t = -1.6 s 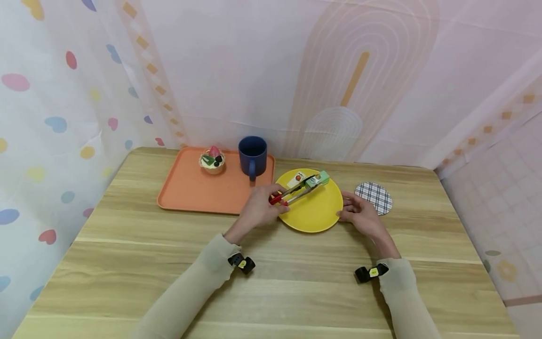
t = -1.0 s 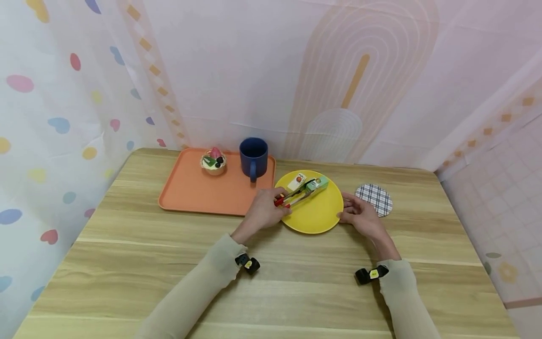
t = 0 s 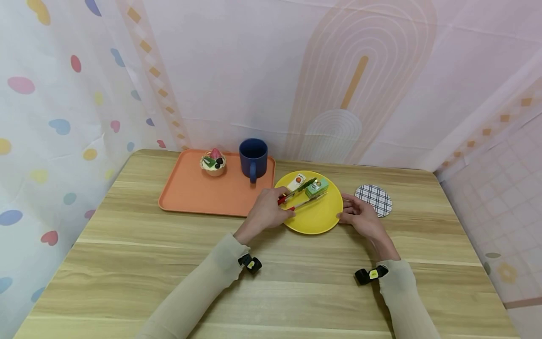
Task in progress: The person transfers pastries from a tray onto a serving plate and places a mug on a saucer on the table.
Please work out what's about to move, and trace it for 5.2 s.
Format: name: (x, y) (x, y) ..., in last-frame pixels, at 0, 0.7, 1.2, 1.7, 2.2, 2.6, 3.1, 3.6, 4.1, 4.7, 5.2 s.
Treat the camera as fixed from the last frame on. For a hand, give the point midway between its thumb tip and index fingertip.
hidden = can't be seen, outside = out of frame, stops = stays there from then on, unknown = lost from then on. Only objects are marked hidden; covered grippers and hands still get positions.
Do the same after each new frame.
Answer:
metal tongs with red handles: (291, 201) (289, 201) (286, 201) (278, 198) (270, 195) (262, 193) (251, 188) (240, 184) (228, 180) (209, 176) (201, 176)
left hand: (281, 203) (280, 204) (276, 202) (268, 198) (262, 194) (256, 194) (247, 189) (237, 185) (223, 177) (205, 173) (198, 174)

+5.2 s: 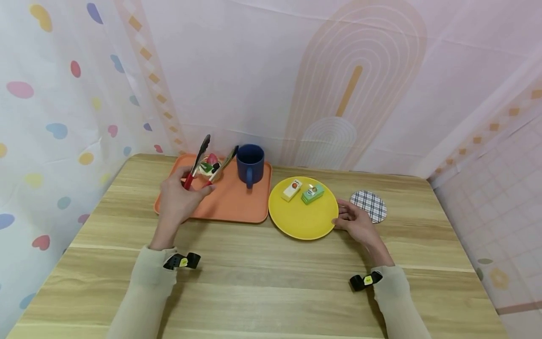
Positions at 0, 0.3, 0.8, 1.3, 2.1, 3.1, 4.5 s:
left hand: (195, 178) (192, 181) (189, 182) (186, 183) (185, 188) stops

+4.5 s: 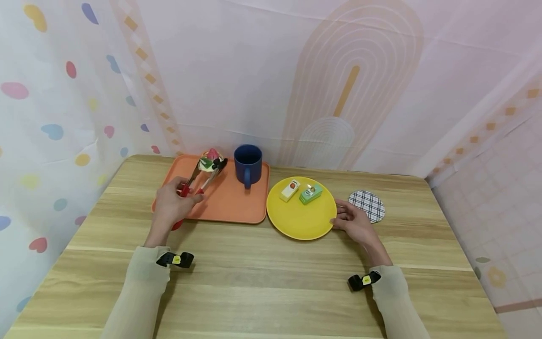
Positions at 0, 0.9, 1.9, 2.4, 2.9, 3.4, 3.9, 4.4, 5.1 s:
metal tongs with red handles: (194, 186) (195, 185) (201, 184) (209, 185) (218, 186) (228, 191) (236, 195) (247, 201) (254, 206)
round fruit tart: (211, 163) (215, 156) (223, 152) (233, 154) (243, 157) (256, 163) (265, 167) (276, 177) (284, 187)
left hand: (187, 189) (189, 187) (196, 184) (204, 185) (214, 189) (224, 194) (231, 197) (240, 206) (247, 211)

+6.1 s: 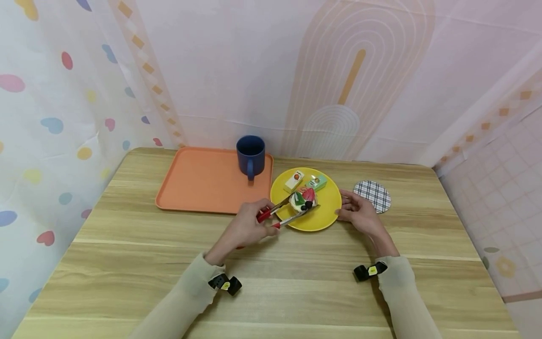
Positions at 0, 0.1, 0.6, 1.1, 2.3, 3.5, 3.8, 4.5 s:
metal tongs with red handles: (274, 217) (274, 217) (275, 219) (275, 220) (273, 218) (268, 205) (260, 198) (243, 188)
left hand: (266, 221) (266, 222) (267, 223) (266, 224) (265, 220) (262, 204) (255, 199) (239, 187)

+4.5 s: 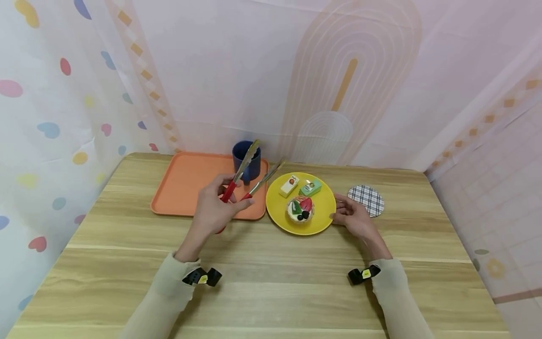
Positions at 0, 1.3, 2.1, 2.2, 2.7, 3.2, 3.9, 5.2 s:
metal tongs with red handles: (239, 191) (201, 193) (178, 207) (174, 208) (164, 219) (160, 224) (161, 227) (164, 227)
left hand: (235, 191) (198, 191) (173, 204) (169, 206) (159, 215) (157, 221) (157, 225) (152, 214)

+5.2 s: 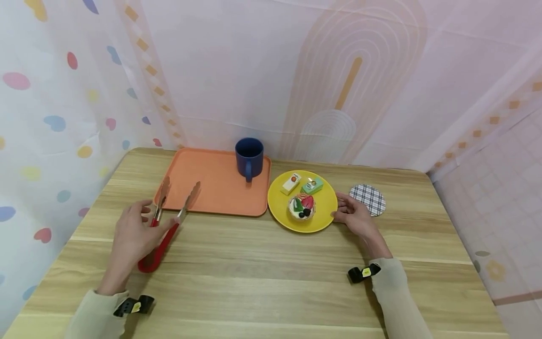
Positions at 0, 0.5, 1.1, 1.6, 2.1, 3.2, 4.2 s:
left hand: (155, 209) (159, 202) (184, 191) (202, 183) (214, 178) (234, 174) (244, 170)
right hand: (320, 202) (320, 203) (324, 200) (333, 195) (342, 192) (357, 196) (360, 201)

